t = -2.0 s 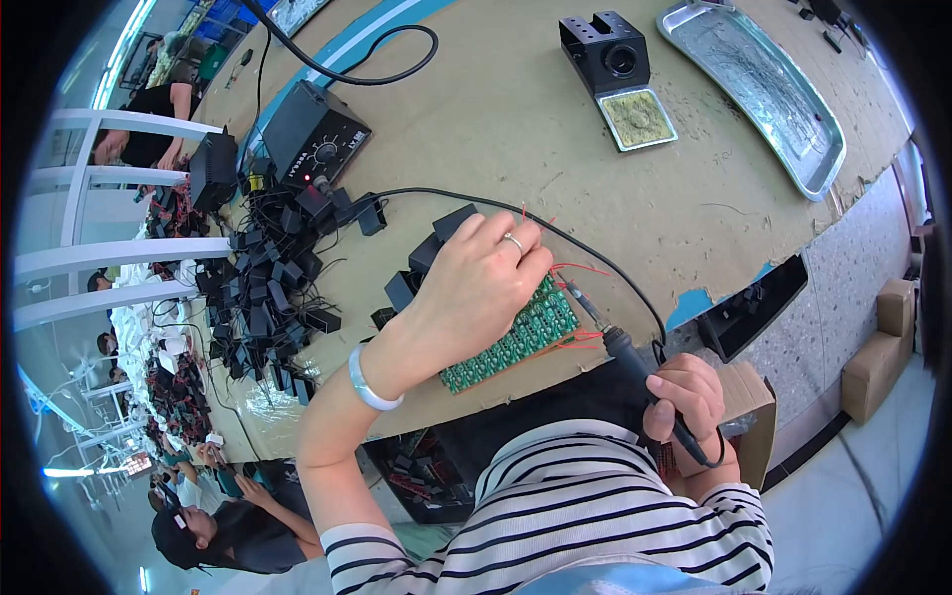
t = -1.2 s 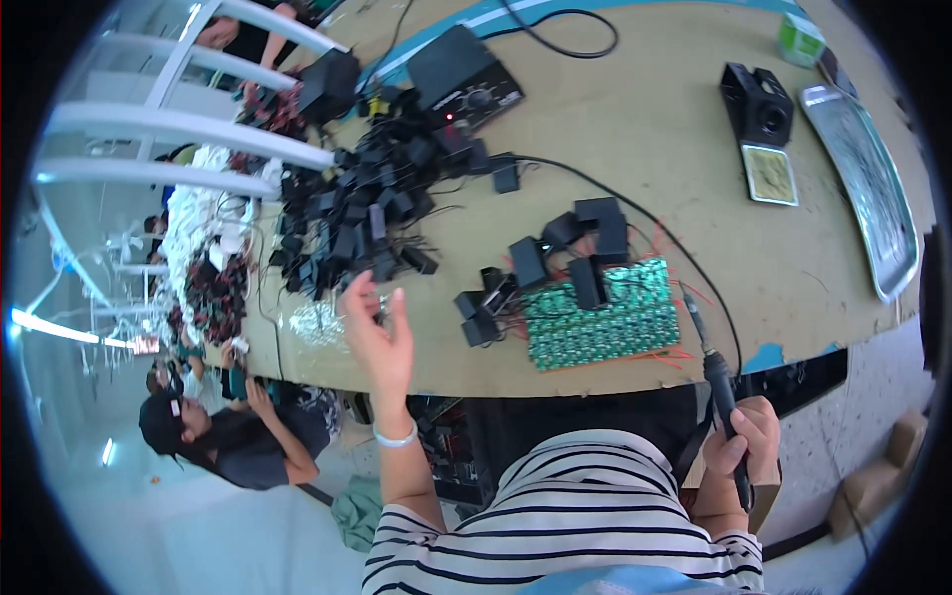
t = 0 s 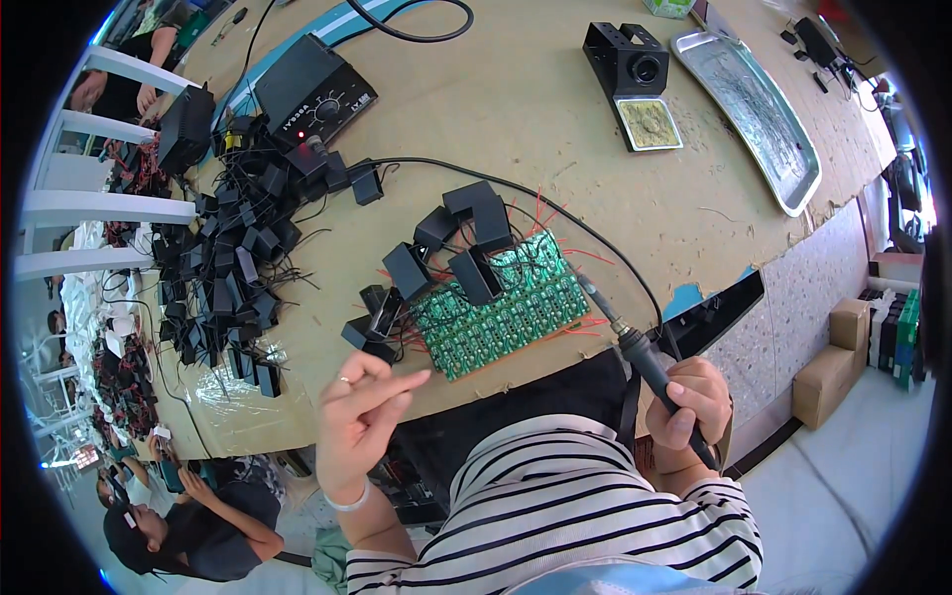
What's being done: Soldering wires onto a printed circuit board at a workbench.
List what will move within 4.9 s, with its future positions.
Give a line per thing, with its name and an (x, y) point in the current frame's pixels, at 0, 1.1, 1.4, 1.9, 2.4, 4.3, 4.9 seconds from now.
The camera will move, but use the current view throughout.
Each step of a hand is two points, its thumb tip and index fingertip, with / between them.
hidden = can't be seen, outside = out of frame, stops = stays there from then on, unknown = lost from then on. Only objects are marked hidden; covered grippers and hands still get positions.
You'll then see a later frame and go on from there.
soldering iron: (640, 354) (528, 391) (529, 393) (613, 349) (749, 273) (552, 407) (542, 414)
left hand: (396, 387)/(406, 366) (429, 361)/(429, 356) (429, 363)/(429, 358) (424, 361)/(423, 359) (417, 364)/(415, 359) (439, 388)/(437, 383) (441, 380)/(438, 376)
right hand: (678, 405)/(675, 386) (573, 407)/(569, 399) (572, 409)/(563, 400) (659, 379)/(651, 372) (776, 303)/(761, 291) (595, 428)/(591, 416) (575, 443)/(575, 427)

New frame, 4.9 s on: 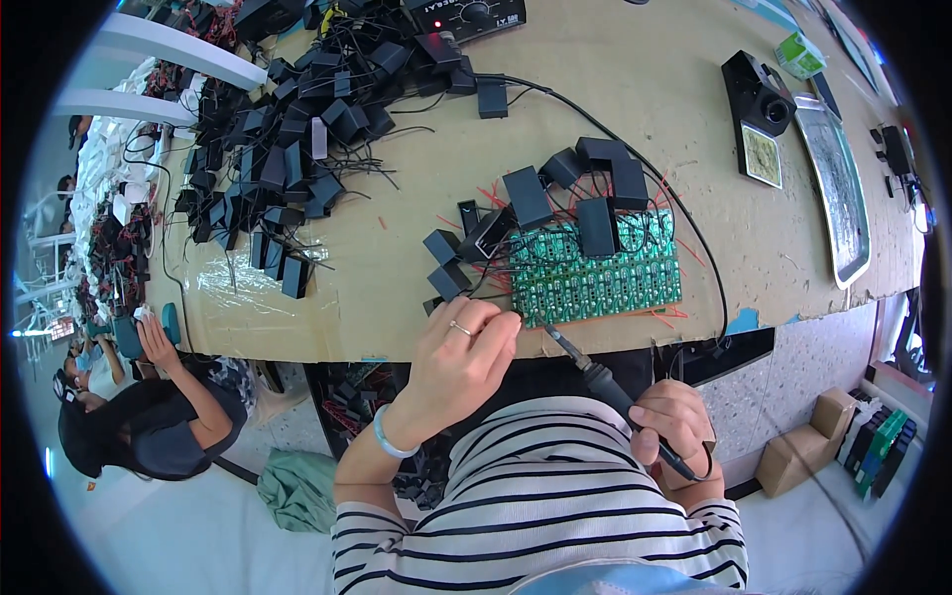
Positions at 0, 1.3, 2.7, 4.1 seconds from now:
soldering iron: (607, 388) (636, 381) (644, 369) (631, 374)
black plastic housing with wires: (434, 306) (439, 307) (456, 312) (456, 312)
left hand: (510, 325)/(512, 320) (509, 325)/(512, 320) (399, 257)/(416, 228) (505, 312)/(525, 285)
right hand: (629, 426)/(638, 410) (671, 421)/(670, 408) (680, 408)/(678, 395) (645, 426)/(655, 398)

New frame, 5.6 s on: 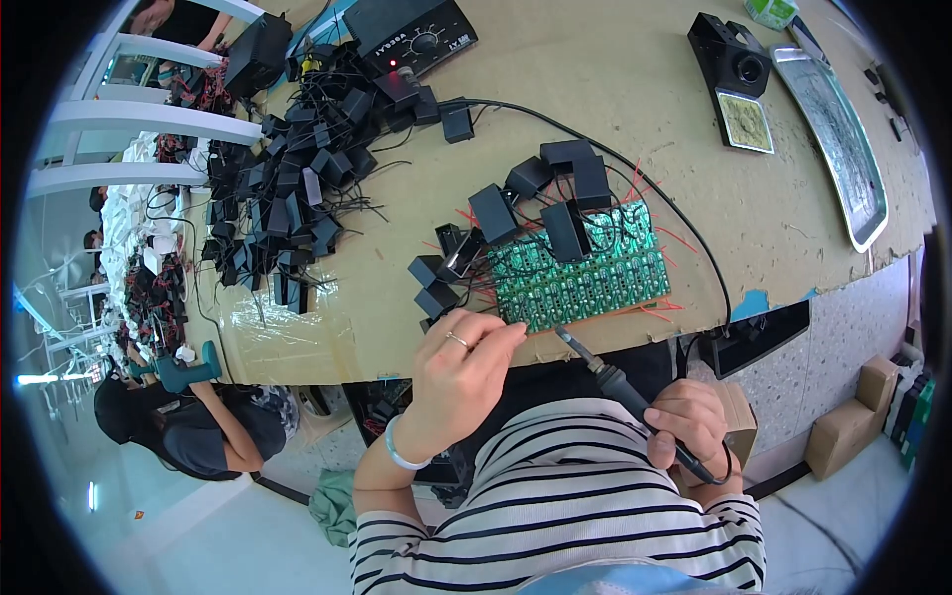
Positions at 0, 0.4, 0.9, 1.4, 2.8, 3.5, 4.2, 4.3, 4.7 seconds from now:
soldering iron: (620, 390) (619, 390) (620, 390) (610, 386) (603, 390) (621, 389) (631, 388) (645, 385) (640, 378)
black plastic housing with wires: hidden (480, 352) hidden hidden hidden hidden hidden (489, 371) (489, 371)
left hand: (509, 338)/(520, 328) (498, 336)/(491, 329) (520, 340)/(517, 333) (525, 334)/(523, 327) (523, 332)/(522, 326) (522, 333)/(523, 328) (471, 321)/(467, 303) (399, 308)/(388, 285) (317, 286)/(318, 268)
right hand: (647, 427)/(650, 411) (645, 429)/(650, 411) (646, 428)/(649, 411) (637, 420)/(639, 407) (623, 441)/(632, 414) (643, 440)/(652, 413) (663, 430)/(667, 410) (672, 428)/(675, 410) (676, 420)/(675, 406)

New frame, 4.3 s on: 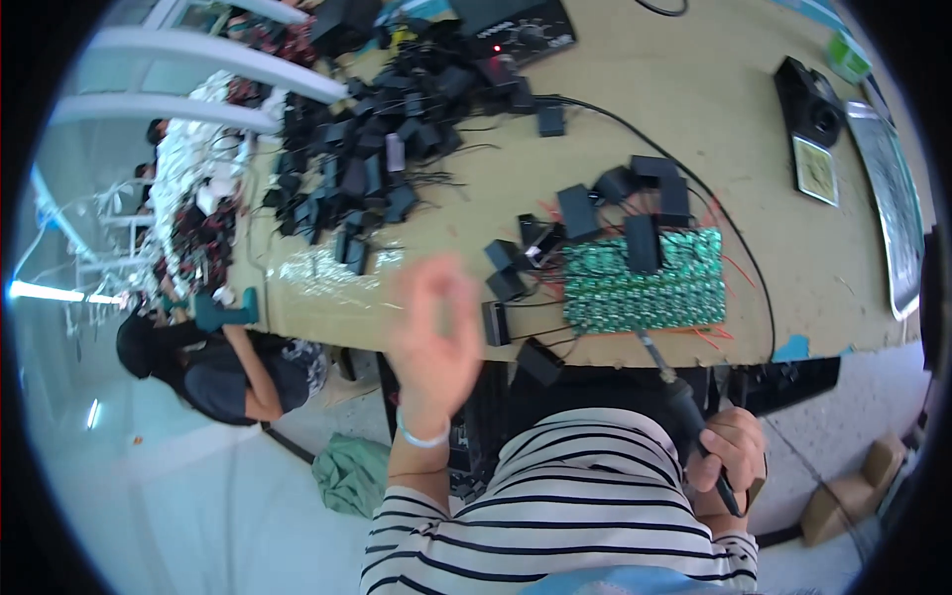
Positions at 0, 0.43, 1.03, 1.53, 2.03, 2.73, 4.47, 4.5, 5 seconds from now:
soldering iron: (684, 406) (681, 399) (679, 394) (675, 389) (661, 379) (665, 383) (669, 405) stops
black plastic housing with wires: hidden hidden (457, 251) hidden hidden hidden hidden hidden (537, 344)
left hand: (459, 291)/(453, 267) (372, 258)/(376, 240) (439, 236)/(459, 206) (547, 321)/(582, 292) (569, 317)/(590, 295) (563, 327)/(593, 295) (569, 337)/(585, 326) (569, 337)/(585, 326) (525, 315)/(520, 310)
right hand: (702, 452)/(707, 435) (707, 445)/(709, 431) (699, 442)/(706, 424) (692, 435)/(700, 418) (692, 419)/(690, 407) (687, 422)/(690, 408) (691, 442)/(693, 430) stops

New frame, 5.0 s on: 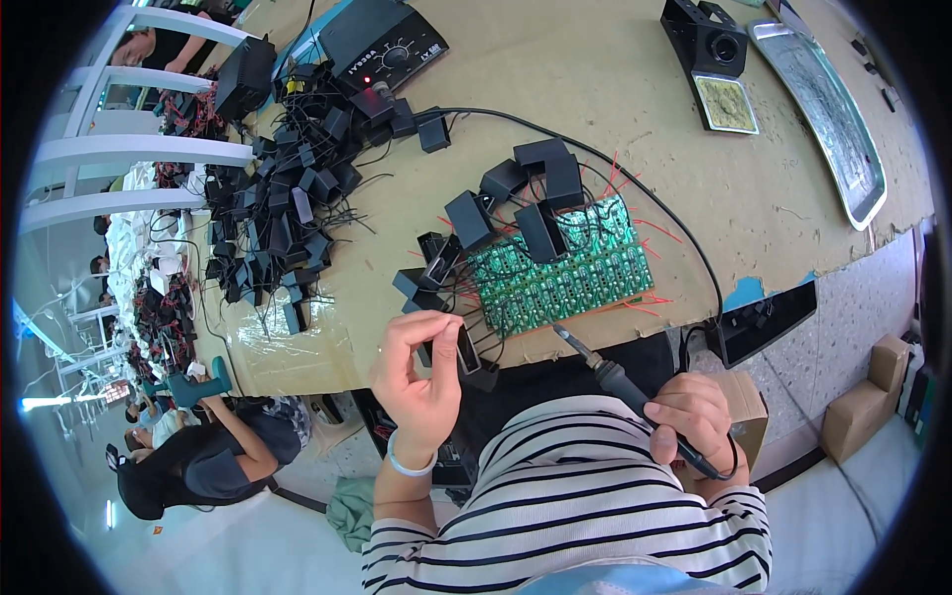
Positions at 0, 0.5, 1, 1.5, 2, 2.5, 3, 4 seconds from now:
soldering iron: (619, 384) (623, 385) (614, 384) (607, 385) (631, 383) (635, 382) (641, 376) (627, 371)
black plastic housing with wires: (466, 351) hidden hidden hidden hidden hidden (520, 383) (520, 383)
left hand: (451, 325)/(444, 322) (513, 340)/(528, 325) (525, 327)/(523, 320) (526, 331)/(522, 319) (524, 332)/(526, 320) (524, 331)/(523, 320) (281, 304)/(256, 308) (363, 320)/(361, 311)
right hand: (647, 419)/(652, 405) (641, 429)/(654, 405) (641, 416)/(645, 402) (622, 442)/(637, 403) (647, 443)/(660, 407) (663, 429)/(666, 406) (678, 420)/(678, 401) (653, 415)/(662, 394)

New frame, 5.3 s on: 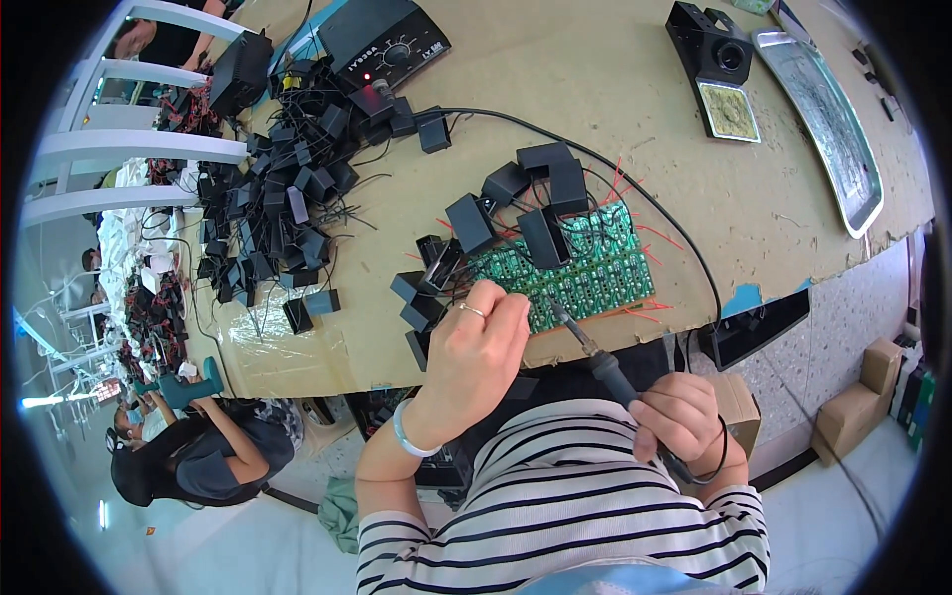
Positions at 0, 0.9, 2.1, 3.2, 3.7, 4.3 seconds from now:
soldering iron: (611, 375) (637, 379) (619, 397) (657, 381) (650, 385) (641, 375)
black plastic housing with wires: (297, 315) (297, 315) (297, 315) hidden (330, 326) hidden
left hand: (520, 314)/(521, 304) (504, 321)/(509, 305) (539, 327)/(540, 324) (293, 300)/(280, 298) (290, 310)/(303, 314) (495, 318)/(519, 291)
right hand: (623, 438)/(637, 401) (663, 423)/(666, 404) (637, 448)/(641, 425) (695, 431)/(691, 412) (686, 431)/(685, 416) (667, 420)/(674, 403)

